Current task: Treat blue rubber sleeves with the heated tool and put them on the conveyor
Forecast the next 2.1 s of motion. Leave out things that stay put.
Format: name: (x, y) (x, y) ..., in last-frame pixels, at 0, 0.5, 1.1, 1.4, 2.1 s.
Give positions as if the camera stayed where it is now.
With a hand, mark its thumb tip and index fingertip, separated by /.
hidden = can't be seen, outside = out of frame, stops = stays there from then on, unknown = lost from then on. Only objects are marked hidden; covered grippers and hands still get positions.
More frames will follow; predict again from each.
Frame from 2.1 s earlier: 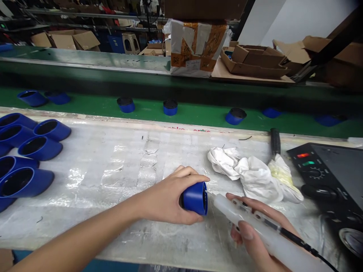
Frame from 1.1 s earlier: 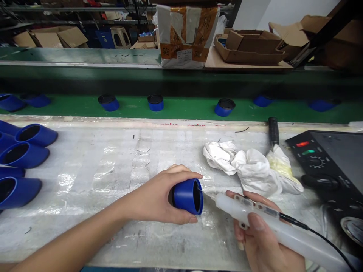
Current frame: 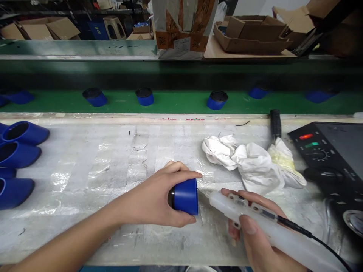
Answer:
white pen-shaped tool with cable: (262, 226) (265, 228) (263, 228) (265, 232) (264, 234)
right hand: (242, 208)/(241, 198) (242, 205)/(239, 198) (232, 212)/(234, 200) (238, 211)/(238, 201) (241, 214)/(239, 206)

